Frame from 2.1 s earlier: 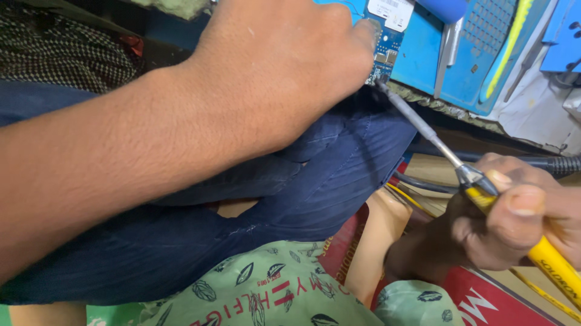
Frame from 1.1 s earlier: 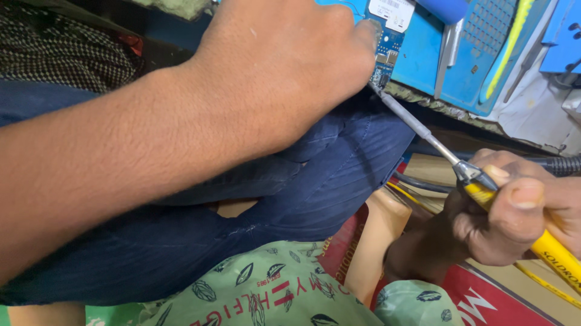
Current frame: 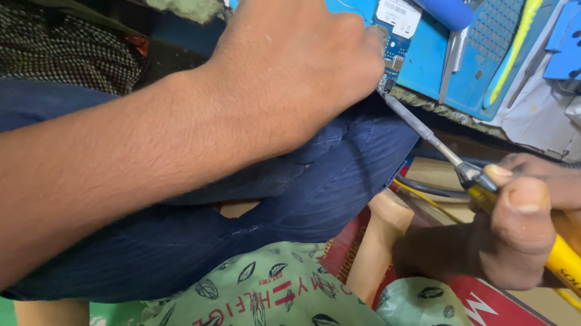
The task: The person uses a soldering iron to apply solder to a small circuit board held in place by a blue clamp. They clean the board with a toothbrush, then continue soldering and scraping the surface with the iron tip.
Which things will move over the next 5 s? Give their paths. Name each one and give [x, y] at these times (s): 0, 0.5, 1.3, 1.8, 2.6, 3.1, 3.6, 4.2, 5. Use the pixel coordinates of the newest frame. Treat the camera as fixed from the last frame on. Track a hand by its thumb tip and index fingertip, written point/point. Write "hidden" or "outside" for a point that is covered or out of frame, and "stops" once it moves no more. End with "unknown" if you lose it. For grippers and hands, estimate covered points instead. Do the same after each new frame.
yellow-handled soldering iron: [480, 187] [492, 193] [483, 191] [484, 194] [484, 194] [477, 196] [477, 197] [455, 207] [465, 213]
left hand: [339, 65]/[345, 46] [334, 60]/[346, 36] [333, 61]/[347, 35] [335, 61]/[346, 40] [334, 63]/[348, 37] [333, 58]/[349, 33] [331, 54]/[347, 29] [338, 62]/[343, 45] [331, 61]/[350, 31]
right hand: [499, 189]/[528, 192] [504, 185]/[533, 198] [496, 178]/[530, 191] [468, 200]/[503, 203] [484, 191]/[519, 206] [481, 196]/[515, 206] [471, 198]/[502, 203] [481, 220]/[489, 215] [513, 229]/[501, 229]

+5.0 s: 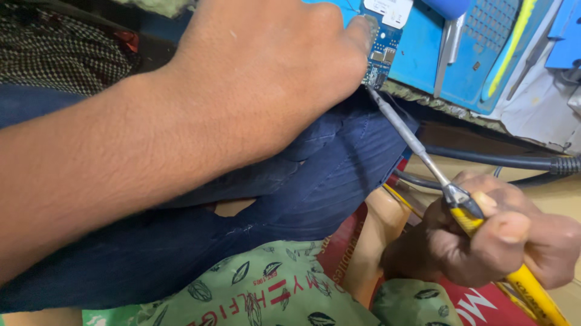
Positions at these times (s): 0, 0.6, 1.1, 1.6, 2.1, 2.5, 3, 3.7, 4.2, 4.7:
yellow-handled soldering iron: [464, 209] [462, 195] [463, 198] [461, 200] [459, 200] [455, 201] [458, 196] [460, 197] [470, 194] [471, 189]
left hand: [322, 55]/[341, 23] [321, 56]/[336, 25] [325, 57]/[340, 27] [326, 57]/[342, 26] [314, 64]/[337, 25] [315, 56]/[334, 24] [319, 56]/[337, 24] [318, 61]/[339, 26] [318, 63]/[342, 23] [313, 62]/[338, 25]
right hand: [513, 226]/[500, 225] [472, 200]/[472, 203] [505, 169]/[481, 188] [512, 216]/[499, 221] [511, 212]/[491, 216] [514, 208]/[506, 215] [508, 207]/[498, 215] [509, 210]/[495, 215] [501, 177]/[500, 198] [523, 187]/[506, 191]

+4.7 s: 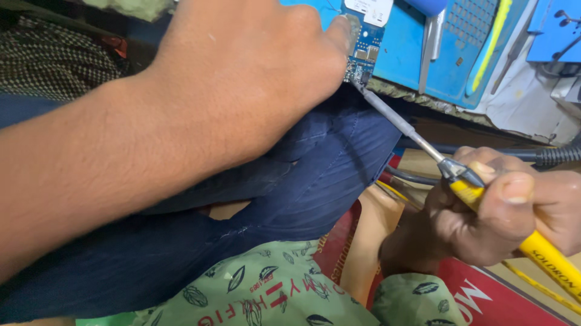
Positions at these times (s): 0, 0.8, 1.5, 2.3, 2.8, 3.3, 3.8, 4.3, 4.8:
yellow-handled soldering iron: [462, 183] [466, 179] [464, 183] [446, 195] [441, 194] [439, 194] [452, 201] [446, 196] [452, 194]
right hand: [512, 178]/[496, 183] [481, 186]/[495, 178] [497, 164]/[495, 172] [493, 217]/[483, 215] [492, 212]/[475, 213] [489, 218]/[466, 215] [485, 209]/[459, 214] [497, 206]/[474, 214] [513, 206]/[500, 209]

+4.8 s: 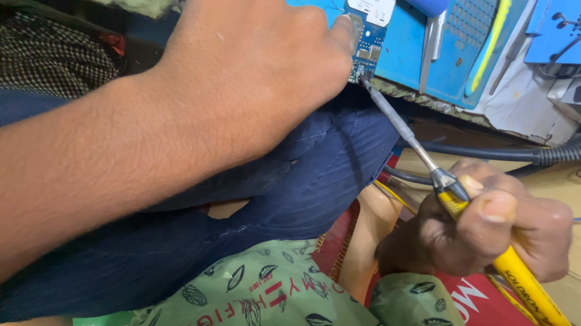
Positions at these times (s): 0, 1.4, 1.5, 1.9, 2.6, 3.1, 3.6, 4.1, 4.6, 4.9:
left hand: [302, 57]/[323, 20] [305, 61]/[316, 29] [311, 58]/[326, 24] [303, 61]/[316, 27] [301, 62]/[314, 30] [307, 61]/[318, 30] [308, 57]/[319, 25] [306, 61]/[315, 33] [302, 57]/[317, 24] [305, 56]/[320, 22]
right hand: [510, 205]/[497, 207] [501, 204]/[492, 209] [498, 202]/[491, 209] [517, 195]/[507, 207] [500, 201]/[492, 212] [503, 200]/[495, 210] stops

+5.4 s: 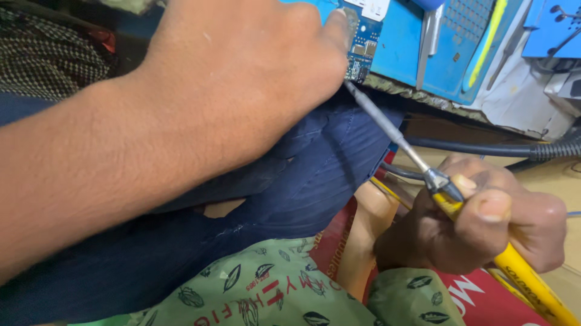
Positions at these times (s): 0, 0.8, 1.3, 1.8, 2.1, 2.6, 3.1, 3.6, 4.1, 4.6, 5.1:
yellow-handled soldering iron: [445, 193] [450, 191] [450, 188] [452, 187] [467, 186] [462, 186] [463, 193] [496, 176] [522, 193] [530, 97] [527, 102]
left hand: [296, 58]/[308, 23] [302, 51]/[317, 15] [301, 50]/[311, 18] [299, 53]/[306, 28] [299, 56]/[304, 27] [304, 56]/[307, 30] [305, 56]/[314, 26] [270, 61]/[302, 12] [256, 65]/[292, 17] [247, 55]/[283, 9] [254, 56]/[291, 12]
right hand: [500, 195]/[500, 204] [506, 196]/[496, 206] [504, 191]/[501, 196] [493, 172]/[511, 173] [507, 185]/[498, 194] [514, 175]/[487, 184] [468, 203]/[494, 214] [544, 175]/[520, 187] outside/[553, 208] [575, 92]/[536, 107] [574, 94]/[533, 118]

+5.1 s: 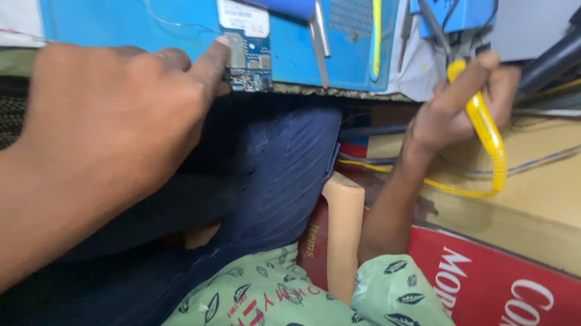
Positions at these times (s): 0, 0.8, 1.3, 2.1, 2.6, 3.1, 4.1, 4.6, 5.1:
yellow-handled soldering iron: [458, 72] [463, 128] [389, 181] [383, 178] [379, 179] [382, 174] [390, 176] [400, 175] [402, 174]
left hand: [187, 87]/[212, 42] [207, 95]/[234, 39] [196, 112]/[229, 44] [199, 85]/[226, 45] [204, 79]/[218, 45] [211, 78]/[203, 64] [201, 87]/[213, 52] [194, 93]/[213, 45] [199, 100]/[229, 48]
right hand: [494, 56]/[469, 85] [503, 108]/[485, 126] [417, 176]/[417, 179] [420, 180]/[417, 185] [412, 179]/[414, 188] [421, 172]/[425, 179] [433, 169]/[431, 182] [441, 164]/[435, 179] [441, 167]/[442, 179]

